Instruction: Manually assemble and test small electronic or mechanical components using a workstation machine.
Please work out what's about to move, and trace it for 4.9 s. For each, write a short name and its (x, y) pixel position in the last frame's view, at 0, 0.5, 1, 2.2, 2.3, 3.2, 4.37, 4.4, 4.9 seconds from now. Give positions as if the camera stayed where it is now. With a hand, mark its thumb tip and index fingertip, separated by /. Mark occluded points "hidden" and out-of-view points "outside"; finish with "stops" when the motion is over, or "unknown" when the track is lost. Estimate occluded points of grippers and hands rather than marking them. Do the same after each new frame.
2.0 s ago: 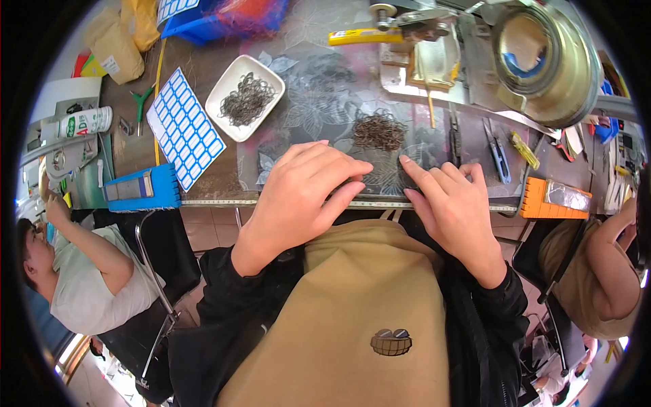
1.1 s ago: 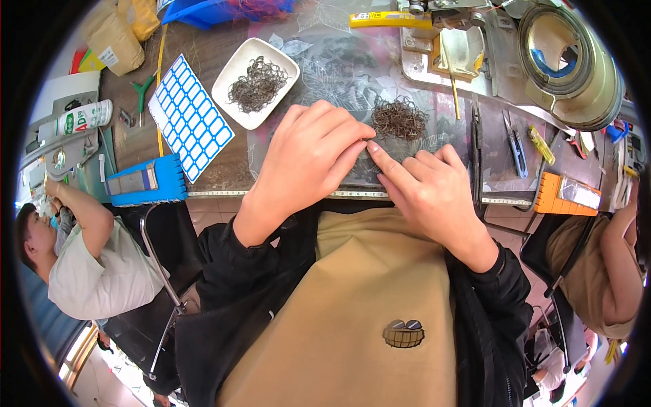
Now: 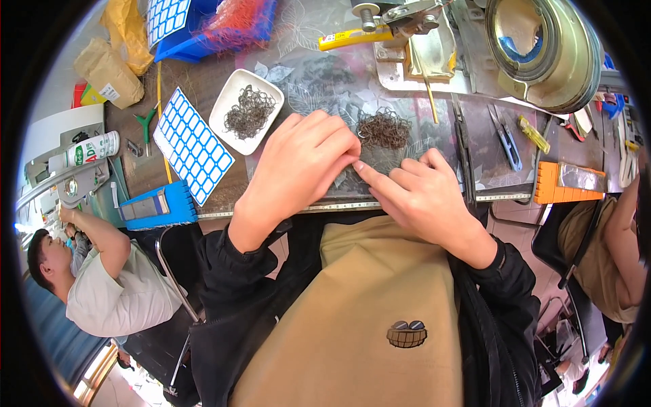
small metal fishing hook: (356, 160) (409, 168) (441, 131) (436, 75) (432, 49) (441, 17) (446, 24) (446, 22) (445, 18)
left hand: (346, 157)/(346, 153) (381, 168)/(387, 159) (424, 72)/(427, 31) (373, 84)/(375, 94) (323, 43)/(346, 55) outside/(341, 2) (371, 69)/(399, 25) (374, 71)/(402, 26) (393, 76)/outside
right hand: (383, 188)/(364, 168) (409, 171)/(413, 169) (436, 140)/(444, 147) (431, 86)/(433, 92) (430, 55)/(430, 68) (440, 21)/(443, 34) (448, 22)/(451, 40) (448, 23)/(451, 41) (445, 19)/(450, 40)

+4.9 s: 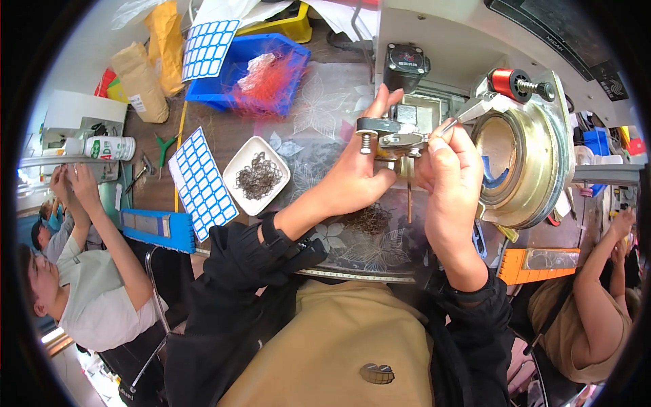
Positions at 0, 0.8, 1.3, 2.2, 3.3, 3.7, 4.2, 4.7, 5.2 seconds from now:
left hand: (382, 169)/(379, 85) (355, 146)/(380, 114) (371, 156)/(398, 115) (362, 157)/(356, 78) (346, 156)/(352, 92) (353, 161)/(358, 124) (354, 160)/(355, 133) (363, 161)/(362, 97) (360, 262)/(397, 204)
right hand: (429, 137)/(429, 157) (428, 132)/(429, 155) (430, 130)/(428, 149) (410, 146)/(398, 159) unknown

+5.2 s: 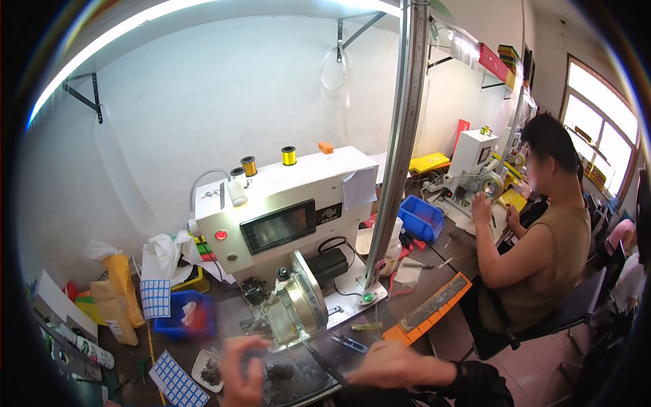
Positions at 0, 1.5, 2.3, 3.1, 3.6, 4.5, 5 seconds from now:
left hand: (261, 366)/(260, 338) (216, 383)/(217, 382) (183, 355)/(185, 358) (281, 368)/(285, 364) (259, 334)/(259, 322) (277, 315)/(276, 309) (285, 323)/(283, 301)
right hand: (359, 380)/(350, 376) (415, 348)/(416, 353) (496, 307)/(496, 311) (295, 381)/(288, 354) (366, 279)/(367, 277) (321, 303)/(317, 299) (321, 303)/(317, 298)

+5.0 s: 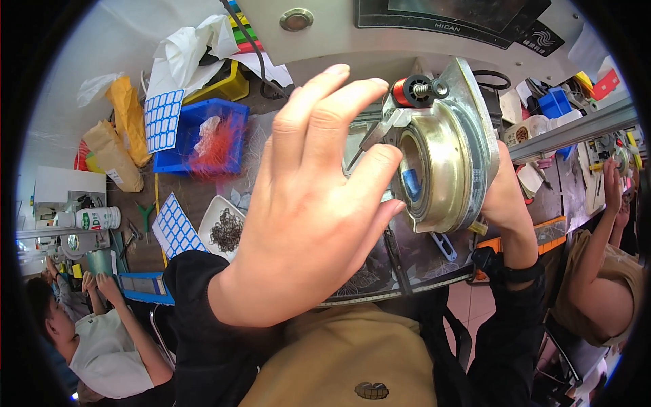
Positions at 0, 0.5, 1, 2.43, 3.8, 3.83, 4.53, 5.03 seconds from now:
left hand: (374, 204)/(391, 163) (360, 189)/(377, 183) (268, 192)/(269, 187) (270, 195)/(276, 186) (295, 166)/(320, 147) (297, 168)/(322, 150) (300, 198)/(314, 188) (361, 304)/(365, 303)
right hand: (440, 174)/(437, 163) (442, 176)/(435, 163) (490, 164)/(495, 174) (545, 165)/(546, 175) (342, 308)/(346, 300) (341, 307)/(343, 299) (349, 291)/(346, 286) (369, 224)/(368, 242)

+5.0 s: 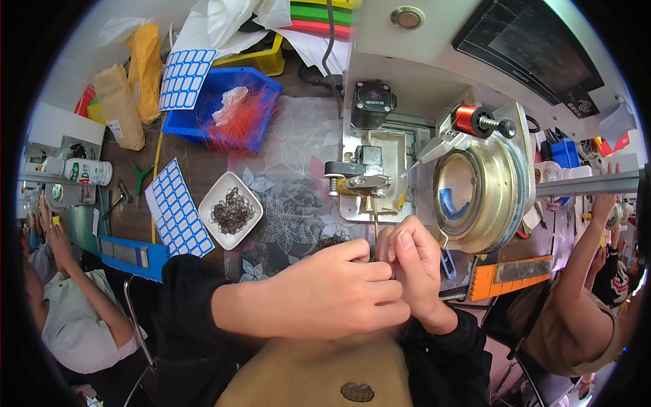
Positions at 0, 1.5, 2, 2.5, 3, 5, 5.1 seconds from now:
left hand: (372, 309)/(378, 309) (360, 263)/(373, 257) (380, 260)/(393, 259) (351, 250)/(362, 252) (351, 249)/(364, 253) (308, 184)/(319, 180) (309, 186)/(321, 180)
right hand: (397, 233)/(389, 249) (383, 228)/(389, 188) (374, 249)/(362, 225) (428, 331)/(435, 308) (424, 364)/(437, 326) (433, 265)/(437, 273) (432, 264)/(437, 272)

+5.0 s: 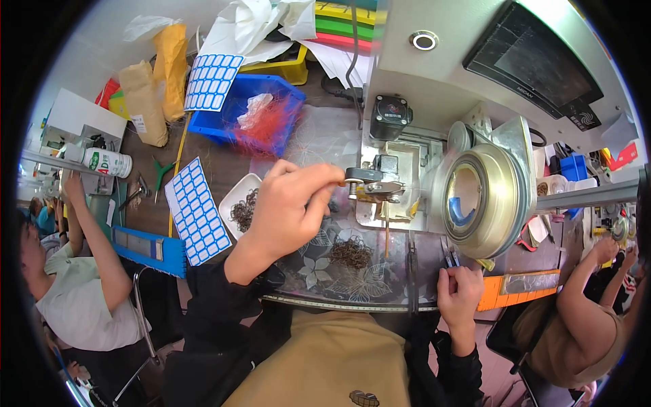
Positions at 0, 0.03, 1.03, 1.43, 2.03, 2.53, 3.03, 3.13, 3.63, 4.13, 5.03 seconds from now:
blue thread snips: (451, 258) (451, 258) (451, 258) (451, 258) (451, 258) (451, 258) (455, 270) (456, 267) (454, 270) (402, 273) (415, 213)
left hand: (328, 183)/(338, 179) (329, 184)/(340, 180) (353, 192)/(355, 156) (352, 196)/(354, 161) (354, 196)/(354, 161) (350, 194)/(352, 154) (363, 181)/(378, 174) (365, 187)/(379, 182) (377, 203)/(389, 202) (376, 202)/(388, 202) (381, 209)/(395, 206)
right hand: (442, 270)/(447, 278) (442, 270)/(446, 278) (443, 266)/(447, 274) (441, 270)/(446, 273) (443, 268)/(446, 274) (441, 267)/(445, 275) (447, 268)/(454, 265) (451, 262)/(461, 258) (452, 278)/(452, 272) (399, 278)/(389, 271) (430, 206)/(395, 231)

